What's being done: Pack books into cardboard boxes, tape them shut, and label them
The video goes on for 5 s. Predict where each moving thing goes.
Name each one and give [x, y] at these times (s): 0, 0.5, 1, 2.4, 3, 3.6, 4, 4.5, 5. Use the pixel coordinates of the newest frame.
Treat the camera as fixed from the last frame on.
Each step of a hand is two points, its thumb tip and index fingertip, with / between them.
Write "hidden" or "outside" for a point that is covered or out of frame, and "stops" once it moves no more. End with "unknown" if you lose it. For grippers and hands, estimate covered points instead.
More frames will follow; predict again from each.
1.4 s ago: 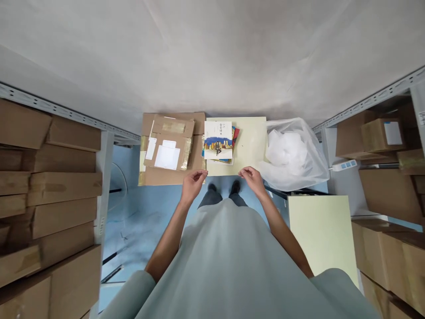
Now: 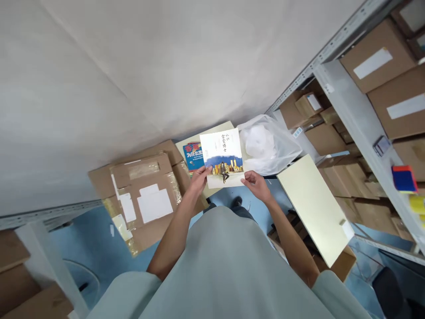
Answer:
white book with blue skyline cover: [222, 159] [305, 186] [343, 206] [361, 196] [376, 205] [390, 212] [388, 208] [377, 204] [385, 203]
left hand: [214, 167]/[211, 169] [297, 190]/[287, 186] [340, 214]/[331, 212] [352, 205]/[345, 201] [368, 200]/[352, 194] [382, 194]/[373, 194] [379, 190]/[371, 191] [367, 191]/[359, 187] [378, 193]/[360, 190]
right hand: [240, 180]/[244, 179] [316, 201]/[306, 200] [345, 216]/[335, 209] [362, 197]/[346, 196] [388, 218]/[370, 213] [401, 219]/[391, 215] [396, 215]/[386, 211] [395, 216]/[378, 210] [398, 215]/[378, 220]

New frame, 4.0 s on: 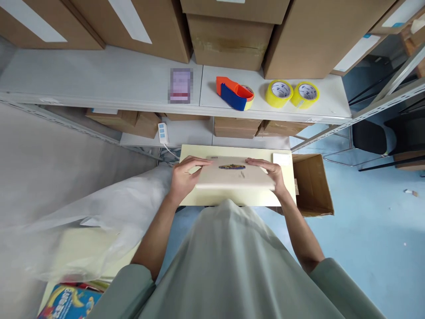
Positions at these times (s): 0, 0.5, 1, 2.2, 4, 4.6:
white book with blue skyline cover: [234, 173] [233, 171] [231, 166] [268, 170] [203, 169] [196, 170]
left hand: [209, 165]/[210, 167] [210, 170]/[212, 161] [216, 163]/[207, 174] [269, 187]/[272, 184] [192, 174]/[189, 171] [156, 210]/[165, 196]
right hand: [251, 168]/[246, 166] [256, 165]/[249, 162] [251, 166]/[254, 179] [266, 173]/[260, 172] [217, 175]/[215, 172] [181, 187]/[184, 185]

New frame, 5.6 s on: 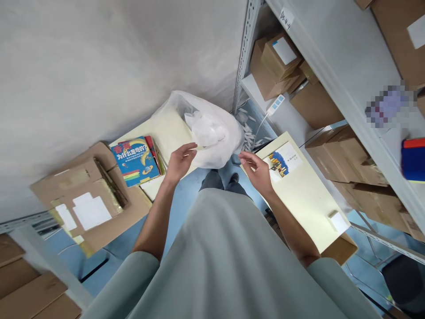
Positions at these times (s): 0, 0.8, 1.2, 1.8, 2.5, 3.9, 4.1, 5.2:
long white foam wrapping sheet: hidden hidden hidden hidden [218, 134] [190, 137] [186, 134] [174, 113]
left hand: [199, 150]/[197, 145] [199, 140]/[200, 135] [195, 134]/[199, 133] [179, 141]/[186, 137] [218, 134]/[221, 131] [178, 142]/[184, 144] [173, 138]/[179, 135] [151, 112]/[154, 114]
right hand: [241, 158]/[238, 153] [199, 154]/[203, 150] [188, 148]/[193, 146] [180, 139]/[185, 139] [200, 131]/[204, 131] [194, 146]/[193, 145] [192, 137]/[196, 142] [161, 122]/[188, 103]

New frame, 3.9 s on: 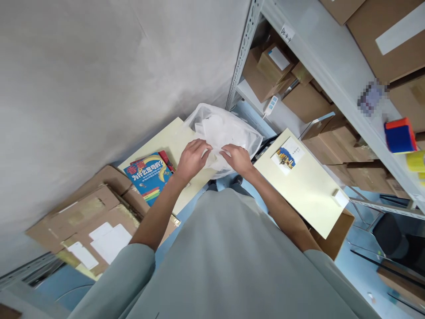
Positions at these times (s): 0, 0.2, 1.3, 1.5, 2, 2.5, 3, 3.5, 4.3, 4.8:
long white foam wrapping sheet: [216, 144] [215, 141] [237, 122] [243, 122] [246, 117] [239, 105] [312, 86] [328, 147] [314, 186] [304, 188]
left hand: [209, 150]/[212, 151] [202, 147]/[206, 143] [223, 125]/[222, 125] [229, 122]/[229, 97] [219, 90]/[217, 103] [209, 78]/[204, 79] [219, 127]/[212, 129] [255, 131]/[239, 129] [297, 153]/[296, 153] [291, 158]/[288, 154]
right hand: [221, 152]/[218, 151] [224, 143]/[224, 147] [232, 131]/[234, 112] [244, 130]/[241, 128] [274, 125]/[268, 124] [266, 105]/[262, 111] [357, 72]/[336, 82] [397, 160]/[388, 159] [345, 210]/[342, 211] [325, 216]/[324, 218]

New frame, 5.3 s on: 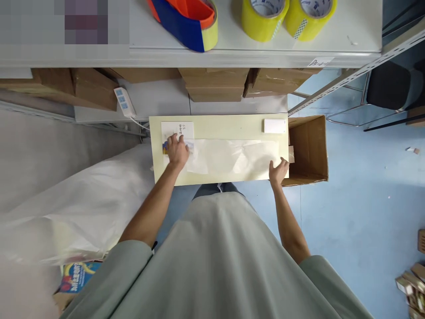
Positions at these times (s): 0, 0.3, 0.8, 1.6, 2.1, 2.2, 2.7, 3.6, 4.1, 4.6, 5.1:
white book with blue skyline cover: [178, 143] [178, 143] [178, 143] [178, 143] [178, 143] [176, 143] [163, 137] [253, 155] [249, 156] stops
left hand: [188, 146]/[185, 137] [205, 162]/[193, 148] [198, 167]/[184, 150] [184, 160]/[177, 148] [171, 150]/[166, 145] [169, 147]/[164, 144] [154, 138]/[157, 142] [239, 153]/[236, 159] [236, 157]/[235, 158] [234, 155]/[232, 158] [232, 158]/[232, 157]
right hand: [269, 161]/[276, 157] [231, 163]/[240, 150] [237, 164]/[250, 151] [215, 162]/[219, 150] [197, 169]/[193, 163] [197, 169]/[193, 163] [197, 173]/[191, 163] [263, 161]/[263, 160] [259, 159]/[258, 157] [273, 156]/[275, 159] [261, 157]/[262, 160]

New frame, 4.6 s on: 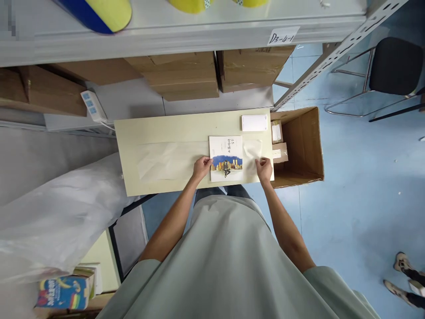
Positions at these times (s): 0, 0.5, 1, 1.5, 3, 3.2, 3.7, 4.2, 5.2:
white book with blue skyline cover: [226, 159] [226, 158] [225, 157] [226, 157] [196, 161] [198, 158] [198, 157] [210, 151] [185, 154]
long white foam wrapping sheet: [201, 159] [197, 159] [194, 160] [194, 159] [179, 152] [183, 155] [181, 154] [202, 155] [188, 157]
left hand: [213, 159]/[211, 161] [210, 161]/[211, 160] [225, 162]/[215, 159] [223, 165]/[224, 165] [187, 170]/[185, 172] [184, 169]/[183, 169] [177, 161]/[183, 152] [196, 164]/[197, 151] [174, 169]/[173, 152]
right hand: [256, 158]/[260, 160] [240, 160]/[242, 164] [230, 159]/[228, 161] [238, 149]/[242, 154] [196, 139]/[192, 140] [194, 143]/[189, 143] [209, 153]/[212, 145] [222, 154]/[227, 154] [173, 164]/[174, 162]

